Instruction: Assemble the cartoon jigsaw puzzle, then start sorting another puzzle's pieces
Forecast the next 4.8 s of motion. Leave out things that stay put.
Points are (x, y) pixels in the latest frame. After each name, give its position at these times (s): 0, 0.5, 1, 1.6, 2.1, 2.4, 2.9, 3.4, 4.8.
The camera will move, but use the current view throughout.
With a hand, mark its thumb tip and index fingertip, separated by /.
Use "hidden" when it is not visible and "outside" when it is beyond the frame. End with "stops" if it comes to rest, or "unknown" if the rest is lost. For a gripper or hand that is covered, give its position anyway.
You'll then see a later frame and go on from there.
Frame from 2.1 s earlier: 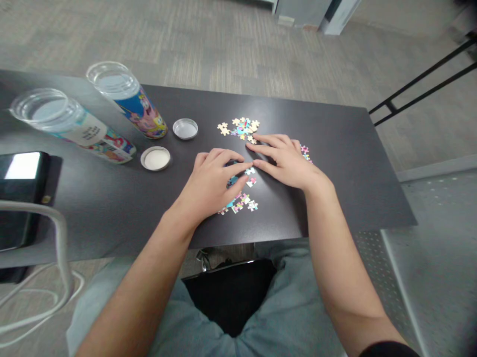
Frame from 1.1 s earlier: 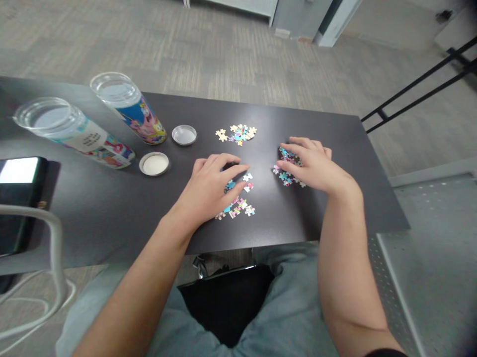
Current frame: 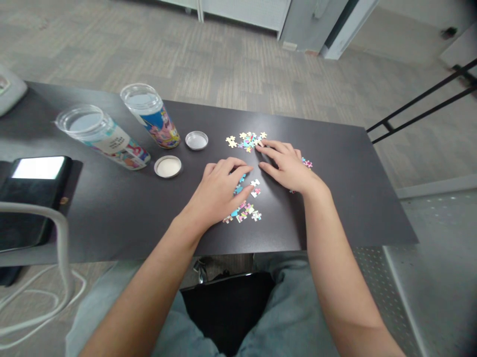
yellow patterned puzzle piece: hidden hidden hidden (255, 144) (272, 149) (273, 156) stops
left hand: (250, 185)/(253, 172) (246, 184)/(250, 173) (250, 187)/(253, 173) (250, 183)/(253, 188) (249, 183)/(251, 185) stops
right hand: (262, 165)/(254, 149) (272, 162)/(262, 151) (266, 174)/(252, 172) (261, 162)/(250, 147) (271, 158)/(268, 144) (261, 157)/(255, 141) (266, 161)/(256, 146) (276, 168)/(266, 156) (275, 169)/(270, 145)

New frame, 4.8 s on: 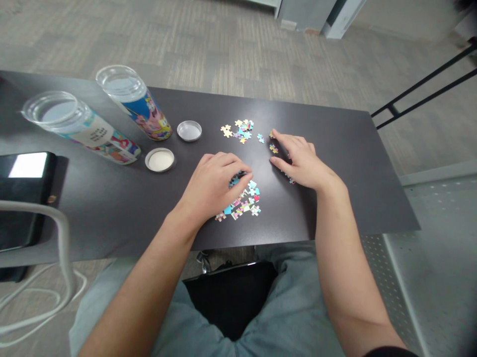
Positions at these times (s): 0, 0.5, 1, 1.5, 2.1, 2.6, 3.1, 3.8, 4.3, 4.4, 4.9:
left hand: (247, 175)/(249, 176) (246, 175)/(249, 176) (247, 175)/(249, 176) (244, 175)/(246, 174) (234, 167)/(238, 168) (235, 167)/(239, 169) (234, 167)/(238, 165) (240, 173)/(245, 172) (236, 169)/(240, 167) (236, 170)/(240, 167) (242, 175)/(249, 168)
right hand: (274, 159)/(268, 134) (277, 162)/(271, 144) (270, 160)/(268, 138) (256, 161)/(251, 141) (280, 167)/(270, 148) (278, 168)/(277, 150) (255, 167)/(246, 148) (252, 147)/(244, 131) (252, 155)/(243, 137) (251, 155)/(241, 141) (249, 147)/(240, 138)

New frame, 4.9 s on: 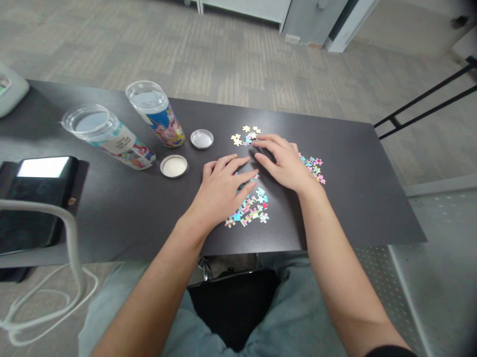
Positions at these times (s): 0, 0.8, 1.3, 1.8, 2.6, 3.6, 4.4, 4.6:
left hand: (251, 183)/(258, 175) (243, 178)/(245, 157) (248, 179)/(246, 156) (253, 184)/(250, 160) (233, 153)/(235, 149) (237, 145)/(236, 147) (235, 155)/(236, 146) (237, 181)/(240, 151)
right hand: (258, 155)/(249, 147) (270, 163)/(260, 153) (266, 170)/(253, 164) (279, 161)/(275, 148) (261, 148)/(257, 137) (264, 152)/(255, 153) (263, 153)/(250, 148) (260, 152)/(246, 146)

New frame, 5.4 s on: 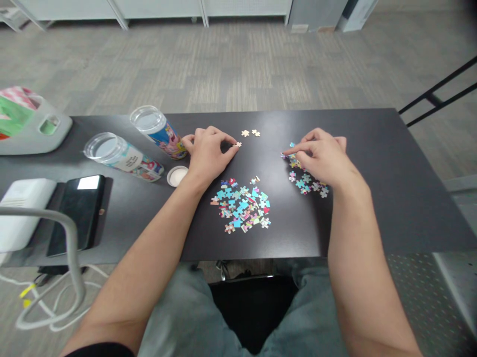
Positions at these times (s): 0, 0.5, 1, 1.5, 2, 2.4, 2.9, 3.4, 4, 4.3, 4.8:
pile of turquoise and white puzzle pieces: (242, 205) (242, 205) (242, 205) (242, 205) (242, 205) (248, 206) (252, 198) (254, 200) (255, 194) (257, 182) (260, 163)
pile of pink, blue and yellow puzzle pieces: (308, 177) (308, 177) (308, 177) (308, 177) (308, 177) (308, 169) (300, 159) (298, 151) (303, 147) (318, 142) (329, 146)
left hand: (236, 146)/(236, 146) (240, 152)/(244, 151) (246, 132)/(247, 134) (236, 136)/(245, 135) (232, 164)/(243, 168) (263, 213)/(260, 181) (265, 208)/(253, 170) (269, 222)/(267, 181) (268, 210)/(262, 175) (270, 192)/(266, 166) (271, 168)/(268, 147)
right hand: (297, 151)/(283, 155) (264, 137)/(257, 129) (258, 140)/(256, 140) (260, 155)/(247, 148) (282, 174)/(273, 159) (292, 183)/(298, 157) (279, 169)/(292, 139) (280, 161)/(276, 146) (286, 155)/(283, 140) (304, 148)/(300, 133) (314, 146)/(306, 131)

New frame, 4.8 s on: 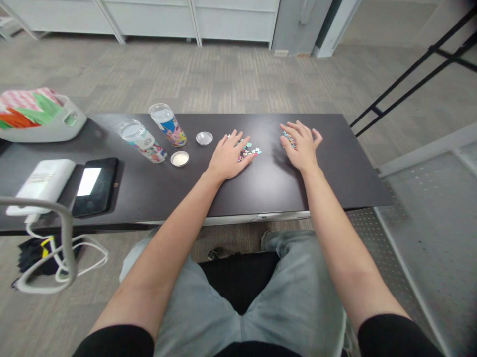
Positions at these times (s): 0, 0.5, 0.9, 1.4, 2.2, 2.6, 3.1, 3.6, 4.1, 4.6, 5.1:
pile of turquoise and white puzzle pieces: (243, 151) (231, 148) stops
white puzzle piece: hidden hidden hidden hidden hidden hidden hidden (252, 156) (252, 156) (248, 169) (254, 173)
pale blue and white puzzle piece: hidden (264, 157) (260, 162) (258, 162) (257, 164) (252, 169) (245, 174) (246, 172) hidden hidden hidden
left hand: (251, 155)/(250, 140) (233, 168)/(228, 149) (233, 172)/(233, 152) (225, 167)/(228, 162) (226, 166)/(229, 166) (228, 169)/(231, 167) (231, 169)/(234, 167) (239, 178)/(246, 170) (237, 177)/(244, 166) (238, 178)/(242, 164) (233, 171)/(221, 149)
right hand: (282, 138)/(278, 128) (265, 161)/(260, 155) (260, 165)/(256, 162) (262, 164)/(258, 162) (260, 168)/(257, 164) (256, 172)/(253, 168) (251, 174)/(246, 170) (261, 162)/(254, 152) (260, 161)/(256, 151) (252, 171)/(248, 165) (252, 176)/(258, 172)

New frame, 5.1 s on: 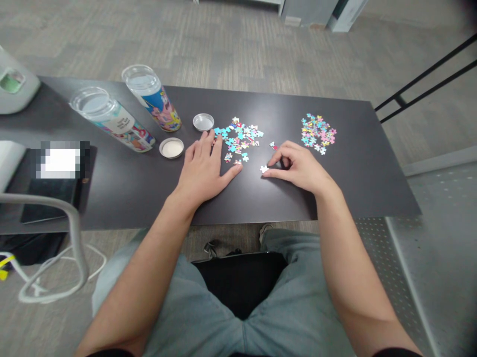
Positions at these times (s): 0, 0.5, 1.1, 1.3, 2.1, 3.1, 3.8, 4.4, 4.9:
white puzzle piece: (264, 170) (262, 173) (262, 175) (256, 179) (251, 171) (269, 175) stops
red and white puzzle piece: (274, 145) (274, 145) (268, 155) (267, 155) (259, 180) (241, 180) stops
left hand: (238, 165)/(223, 136) (239, 165)/(228, 136) (255, 181)/(262, 176) (253, 180)/(255, 181) (246, 173)/(253, 171) (221, 159)/(223, 156) (228, 166)/(230, 147) (232, 163)/(236, 146) (220, 156)/(228, 147)
right hand: (262, 174)/(268, 168) (269, 161)/(265, 153) (273, 157)/(265, 149) (266, 161)/(266, 153) (261, 184)/(257, 182) (259, 152)/(256, 139) (269, 151)/(263, 143) (267, 152)/(266, 149) (270, 152)/(263, 143)

